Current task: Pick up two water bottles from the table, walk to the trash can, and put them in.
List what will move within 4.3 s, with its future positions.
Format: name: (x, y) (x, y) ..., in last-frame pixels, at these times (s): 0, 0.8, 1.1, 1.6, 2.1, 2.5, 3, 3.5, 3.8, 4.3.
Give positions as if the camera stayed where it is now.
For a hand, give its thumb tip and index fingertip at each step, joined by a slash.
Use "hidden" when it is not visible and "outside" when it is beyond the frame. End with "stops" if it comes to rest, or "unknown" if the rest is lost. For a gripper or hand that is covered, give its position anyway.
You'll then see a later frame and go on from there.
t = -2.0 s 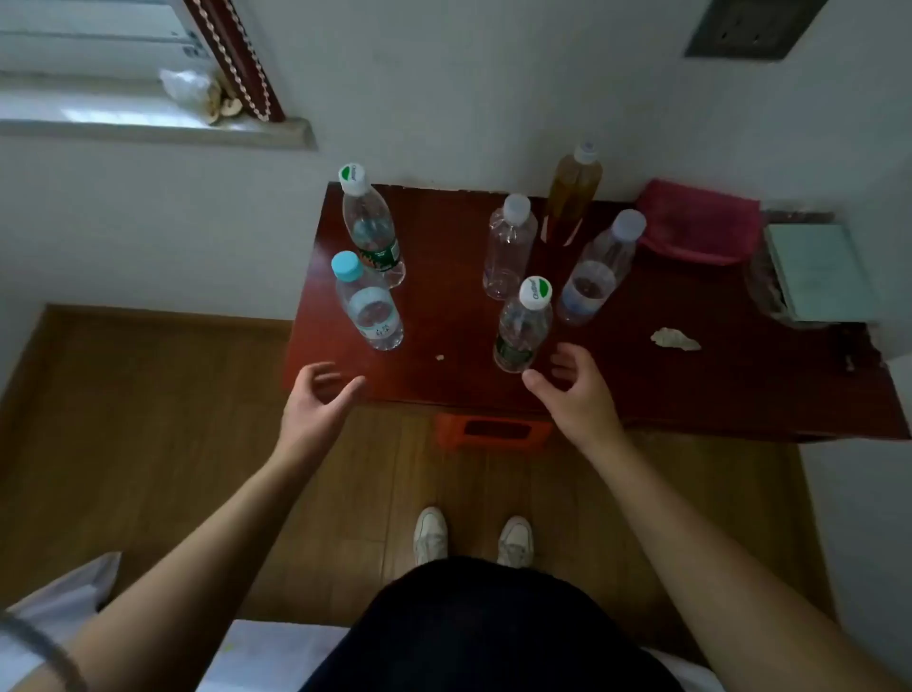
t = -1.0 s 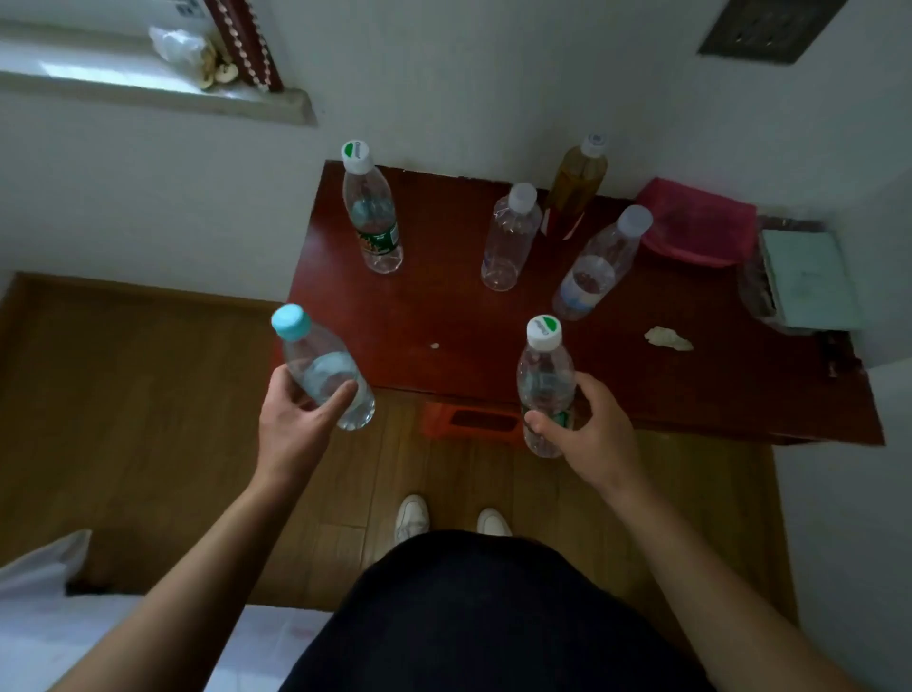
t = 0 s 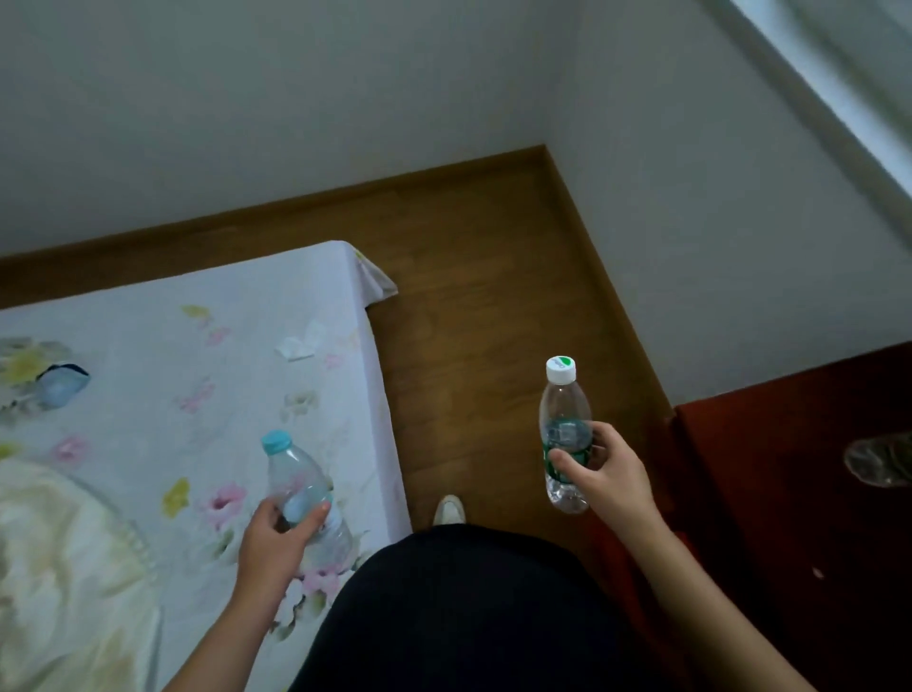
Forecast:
water bottle with turquoise cap: (305, 498) (351, 230) (309, 228) (283, 65) (206, 54) (187, 122) (3, 132) outside outside outside
green-label water bottle with white and green cap: (566, 437) (549, 188) (476, 110) (447, 31) outside outside (39, 19) outside outside outside
left hand: (327, 504)/(305, 497) (372, 241)/(349, 241) (331, 233)/(311, 241) (301, 72)/(286, 72) (225, 54)/(212, 68) (193, 108)/(201, 145) (4, 109)/(24, 164) outside outside outside
right hand: (550, 456)/(569, 428) (540, 193)/(550, 189) (471, 121)/(476, 114) (435, 35)/(451, 44) outside outside/(166, 7) (48, 28)/(47, 29) outside outside outside

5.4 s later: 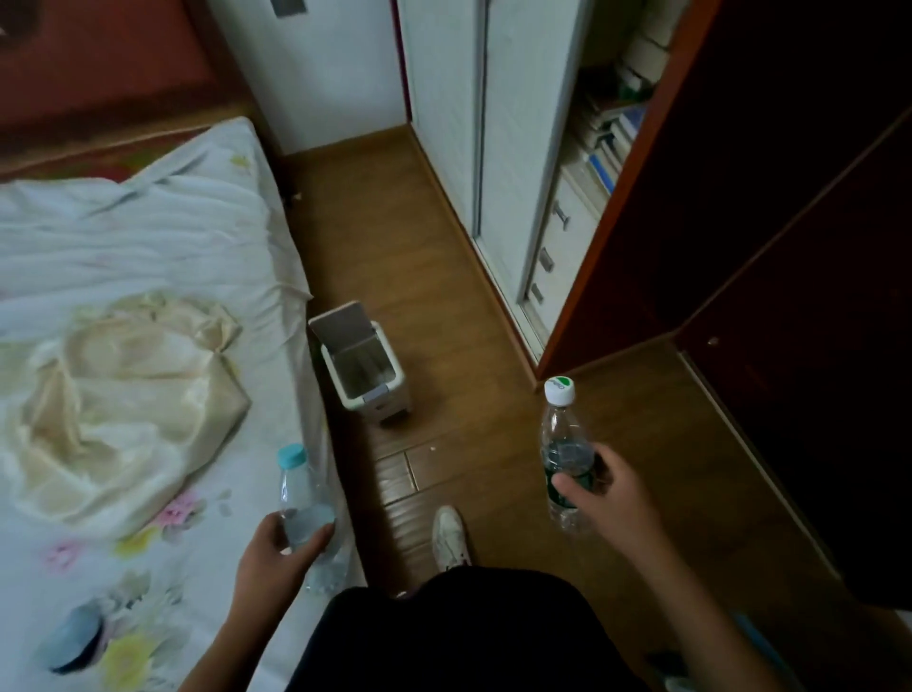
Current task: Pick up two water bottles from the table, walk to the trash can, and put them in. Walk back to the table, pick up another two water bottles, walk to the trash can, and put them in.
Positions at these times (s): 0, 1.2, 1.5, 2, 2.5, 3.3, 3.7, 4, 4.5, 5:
water bottle with turquoise cap: (308, 517) (220, 289) (228, 299) (315, 343) (335, 356) (351, 364) (351, 364) (351, 364) hidden hidden
green-label water bottle with white and green cap: (567, 457) (346, 202) (322, 229) (343, 315) (352, 335) (366, 348) (366, 348) (366, 348) hidden hidden
left hand: (333, 533)/(306, 522) (244, 287)/(219, 295) (250, 294)/(228, 304) (322, 339)/(309, 338) (342, 352)/(327, 351) (279, 343)/(282, 351) (245, 366)/(254, 379) (242, 430)/(262, 433) (506, 664)/(518, 636) outside
right hand: (548, 481)/(573, 444) (338, 203)/(348, 203) (312, 234)/(325, 232) (336, 322)/(345, 310) (346, 344)/(352, 331) (378, 301)/(385, 304) (382, 279)/(389, 282) (360, 283)/(360, 288) (354, 428)/(348, 436) (386, 606)/(380, 602)

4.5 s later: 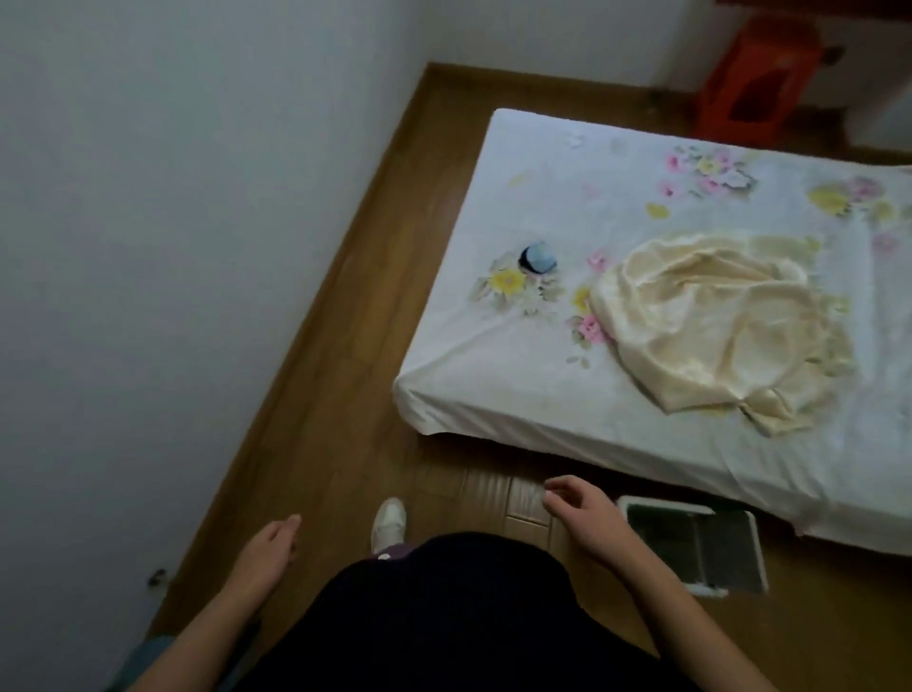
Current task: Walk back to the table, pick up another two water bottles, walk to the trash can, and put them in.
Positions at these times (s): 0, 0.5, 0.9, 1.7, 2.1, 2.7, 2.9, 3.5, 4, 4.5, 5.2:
left hand: (295, 511)/(304, 534) (155, 488)/(168, 500) (175, 390)/(187, 400) (210, 207)/(214, 215) (286, 91)/(289, 105) (314, 45)/(317, 56) (328, 29)/(330, 41) outside outside outside outside
right hand: (542, 494)/(540, 483) (390, 444)/(398, 441) (388, 409)/(392, 413) (356, 187)/(360, 193) (404, 161)/(407, 169) (422, 16)/(426, 28) outside/(434, 2) (485, 15)/(482, 17) outside outside outside

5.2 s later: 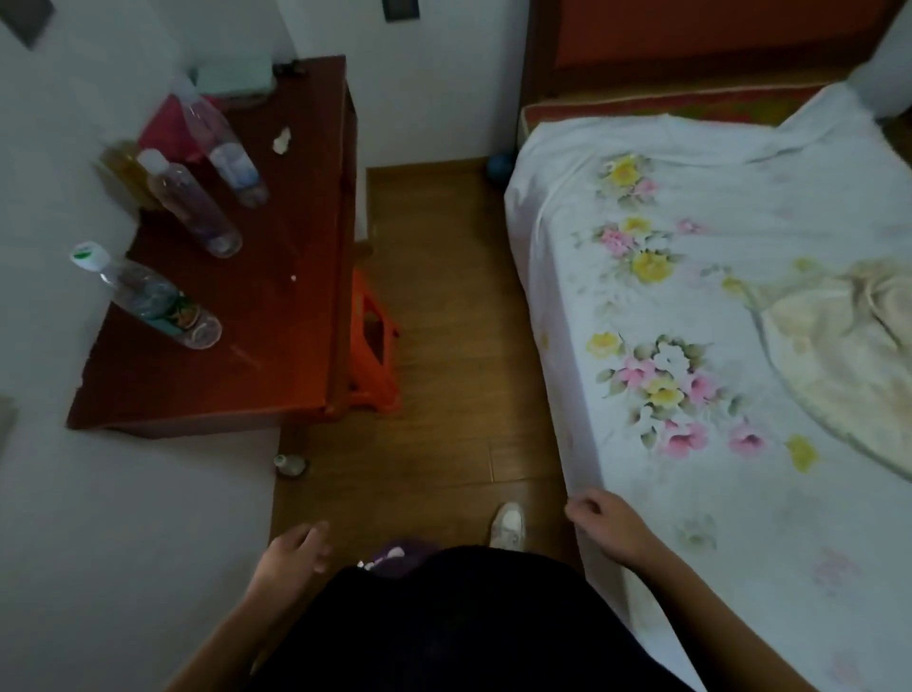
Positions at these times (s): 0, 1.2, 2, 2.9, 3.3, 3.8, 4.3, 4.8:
clear unlabeled bottle with white cap: (192, 207) (192, 207) (192, 207) (191, 205) (299, 253) (582, 288) (657, 343) (669, 512)
blue-label water bottle with pale cap: (225, 150) (225, 150) (225, 150) (230, 159) (257, 191) (399, 275) (418, 343) (386, 448)
left hand: (323, 526)/(330, 549) (375, 242)/(386, 254) (253, 228)/(254, 253) (198, 168)/(168, 184) (293, 212)/(288, 238) (569, 264)/(599, 286) (650, 332)/(679, 349) (656, 507)/(695, 532)
right hand: (566, 510)/(566, 519) (536, 209)/(538, 214) (282, 127)/(274, 124) (217, 125)/(202, 113) (255, 145)/(220, 149) (421, 230)/(393, 260) (455, 315)/(418, 348) (411, 450)/(379, 468)

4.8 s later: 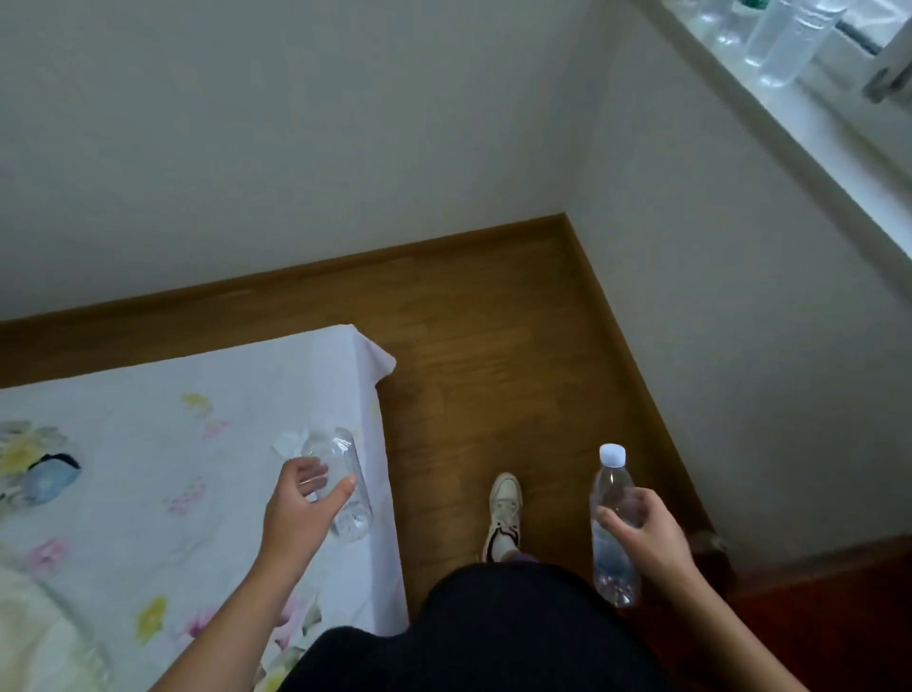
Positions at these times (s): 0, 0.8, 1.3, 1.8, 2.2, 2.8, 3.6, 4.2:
clear unlabeled bottle with white cap: (338, 482) (302, 318) (298, 182) (238, 203) (200, 249) (4, 244) outside outside
blue-label water bottle with pale cap: (614, 528) (490, 248) (475, 167) (323, 103) (231, 128) (118, 136) outside outside
left hand: (354, 479)/(323, 463) (309, 300)/(287, 309) (305, 168)/(285, 168) (237, 171)/(222, 205) (193, 227)/(185, 253) outside outside outside
right hand: (593, 516)/(617, 496) (468, 233)/(479, 224) (453, 151)/(464, 145) (296, 78)/(306, 93) (205, 114)/(208, 120) (71, 117)/(109, 138) outside outside

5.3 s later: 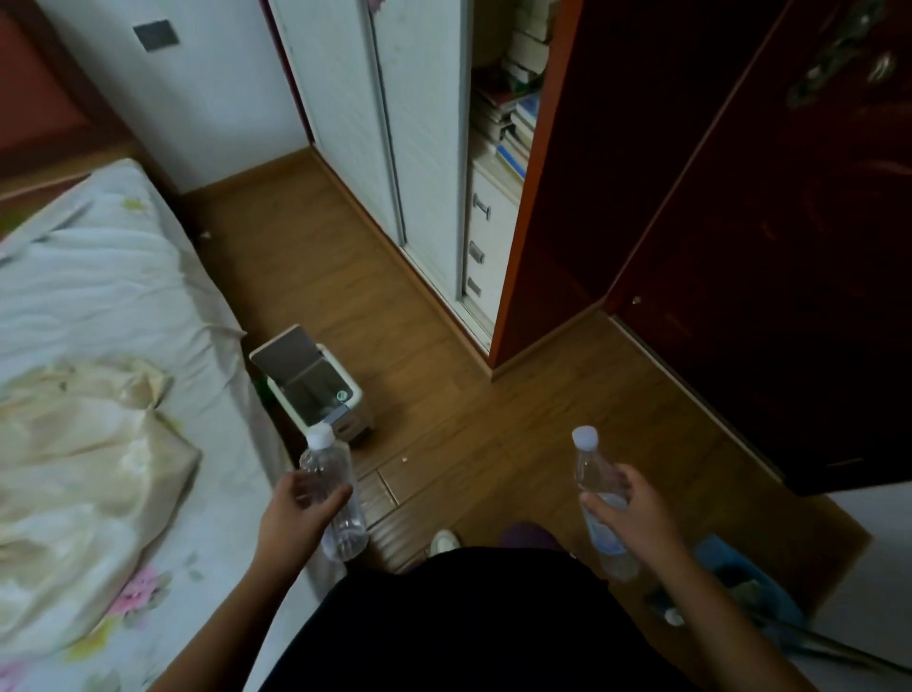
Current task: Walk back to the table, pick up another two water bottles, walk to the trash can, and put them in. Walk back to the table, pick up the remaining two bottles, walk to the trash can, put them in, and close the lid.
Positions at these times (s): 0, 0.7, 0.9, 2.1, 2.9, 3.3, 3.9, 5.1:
clear unlabeled bottle with white cap: (333, 492) (285, 411) (254, 421) (291, 398) (332, 403) (339, 400) stops
blue-label water bottle with pale cap: (603, 502) (471, 312) (411, 282) (315, 356) (316, 351) (316, 363) (319, 371) (319, 371)
left hand: (351, 491)/(326, 484) (297, 377)/(268, 383) (261, 381)/(229, 395) (282, 374)/(260, 375) (309, 400)/(300, 403) (285, 422)/(282, 428) (284, 421)/(286, 426) (230, 446)/(250, 455)
right hand: (579, 496)/(599, 468) (447, 303)/(460, 291) (389, 272)/(398, 260) (298, 351)/(309, 340) (309, 357)/(312, 340) (309, 367)/(310, 349) (346, 384)/(348, 385) (316, 327)/(314, 330)

